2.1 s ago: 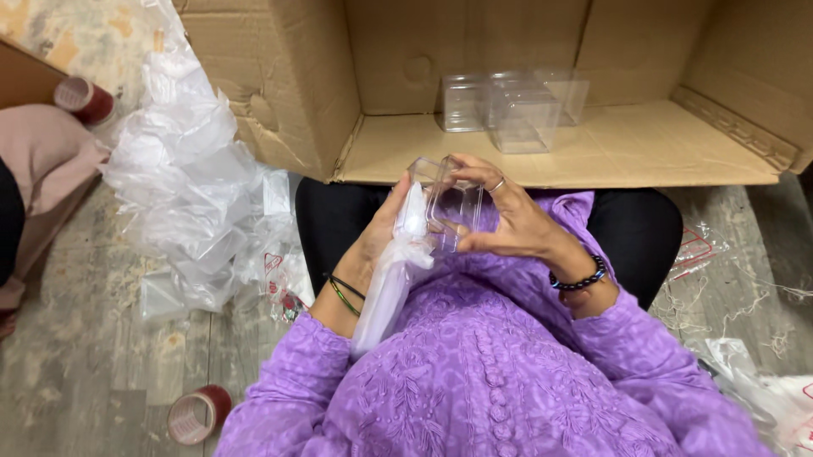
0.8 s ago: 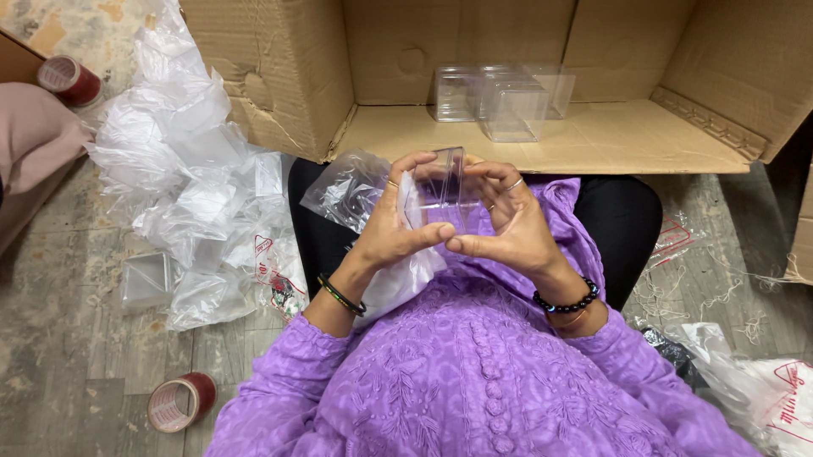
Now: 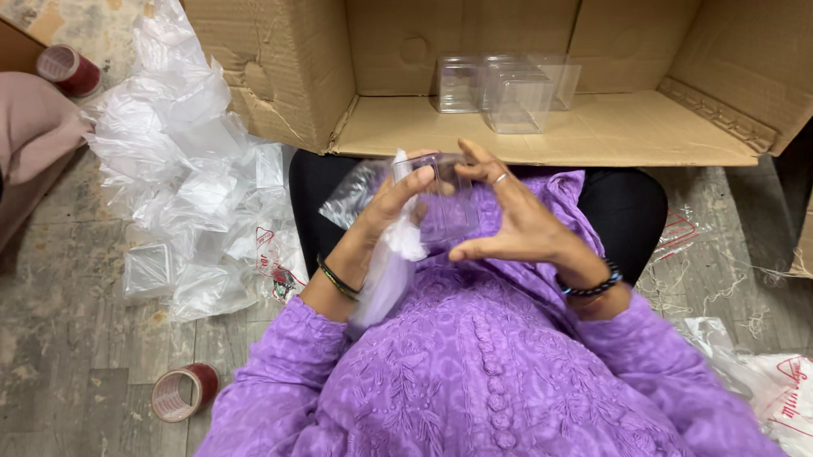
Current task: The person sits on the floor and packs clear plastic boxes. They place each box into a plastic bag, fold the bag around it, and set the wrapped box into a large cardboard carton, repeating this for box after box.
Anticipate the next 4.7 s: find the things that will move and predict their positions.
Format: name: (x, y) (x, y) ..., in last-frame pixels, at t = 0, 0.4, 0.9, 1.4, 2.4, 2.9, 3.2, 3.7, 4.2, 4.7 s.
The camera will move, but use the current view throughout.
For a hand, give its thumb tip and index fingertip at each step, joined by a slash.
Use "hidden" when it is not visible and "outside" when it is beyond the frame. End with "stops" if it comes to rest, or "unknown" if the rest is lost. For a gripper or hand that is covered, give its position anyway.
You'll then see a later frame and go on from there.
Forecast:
clear plastic box: (441, 197) (445, 187) (444, 180) (461, 201) (529, 113) (529, 113) (529, 113) (529, 113) (529, 113) (510, 127)
bundle of white plastic bags: (390, 254) (402, 252) (407, 248) (402, 260) (442, 203) (448, 212) (456, 219) (454, 226) (448, 200) (457, 207)
thin plastic bag: hidden hidden hidden hidden (465, 195) (474, 194) (481, 200) (481, 204) (498, 158) (482, 148)
left hand: (429, 178)/(441, 154) (448, 224)/(429, 145) (438, 182)/(437, 156) (444, 162)/(465, 169) (472, 130)/(467, 127) (469, 161)/(465, 167) (477, 160)/(475, 173) (478, 162)/(469, 188) (477, 120)/(477, 118) (464, 146)/(466, 136)
right hand: (456, 247)/(463, 169) (462, 238)/(467, 167) (448, 223)/(458, 174) (459, 238)/(463, 179) (472, 173)/(476, 158) (500, 160)/(495, 172) (513, 158)/(507, 166) (515, 164)/(505, 174) (548, 122)/(545, 122) (534, 127)/(531, 131)

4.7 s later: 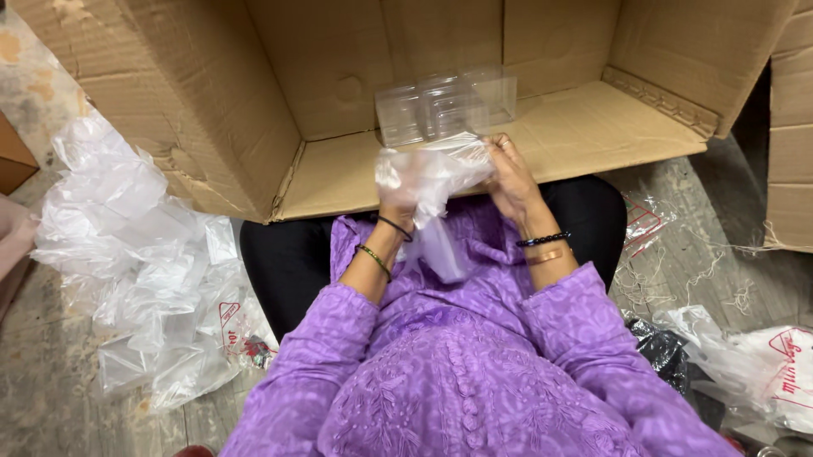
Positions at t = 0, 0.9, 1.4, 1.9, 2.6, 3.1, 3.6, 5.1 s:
clear plastic box: (447, 165) (206, 204) hidden hidden hidden hidden hidden hidden
bundle of white plastic bags: (429, 228) (290, 319) (196, 280) (301, 298) (321, 132) (342, 199) (383, 219) (407, 254)
thin plastic bag: (441, 168) (220, 203) hidden hidden hidden hidden hidden hidden
clear plastic box: (398, 116) (398, 116) (405, 115) (394, 122) (393, 123) (408, 141) (465, 180) (487, 213)
left hand: (424, 166)/(425, 156) (217, 258)/(226, 239) (187, 243)/(163, 271) (307, 236)/(310, 234) (400, 137)/(388, 113) (413, 169)/(389, 154) (470, 181)/(434, 191) (473, 227)/(451, 221)
right hand: (486, 140)/(484, 144) (392, 220)/(399, 215) (409, 127)/(405, 80) (407, 141)/(399, 97) (491, 105)/(491, 68) (483, 124)/(480, 87) (484, 120)/(485, 69) (490, 222)/(522, 191)

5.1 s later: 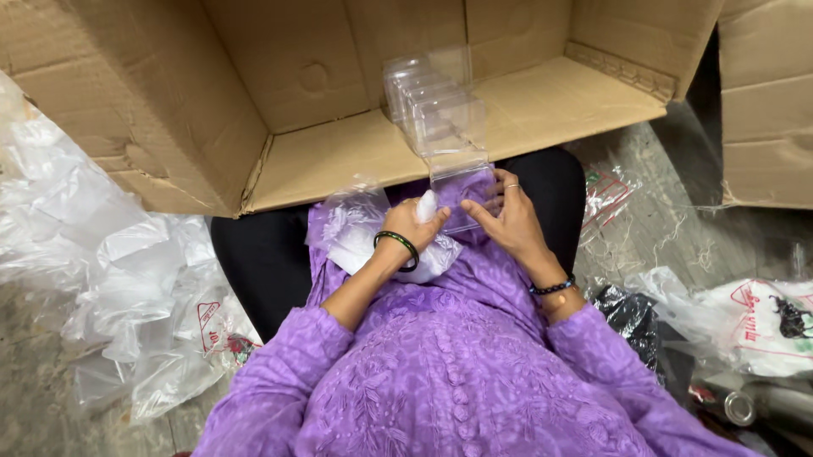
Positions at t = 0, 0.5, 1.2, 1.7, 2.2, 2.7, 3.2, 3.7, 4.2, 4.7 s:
bundle of white plastic bags: (387, 241) (401, 227) (408, 225) (410, 231) (451, 224) (448, 239) (435, 251) (470, 240) (472, 256) (469, 262)
clear plastic box: (462, 193) (463, 161) (470, 155) (534, 194) (518, 181) (518, 181) (518, 181) (530, 202) (540, 220) (541, 234)
thin plastic bag: hidden hidden hidden hidden (472, 214) (474, 223) (473, 230) (490, 197) (529, 227) (535, 233)
left hand: (451, 209)/(429, 205) (452, 188)/(427, 165) (456, 178)/(430, 156) (425, 170)/(430, 182) (479, 168)/(475, 163) (469, 187)/(468, 191) (439, 203)/(455, 207) (462, 185)/(485, 192) (505, 194)/(502, 217) (506, 200)/(500, 216)
right hand: (466, 202)/(495, 170) (466, 178)/(485, 147) (470, 168)/(491, 137) (537, 196)/(561, 181) (489, 193)/(489, 183) (501, 189)/(495, 191) (505, 184)/(505, 187) (517, 153)/(526, 160) (582, 208)/(569, 223) (550, 243)/(562, 231)

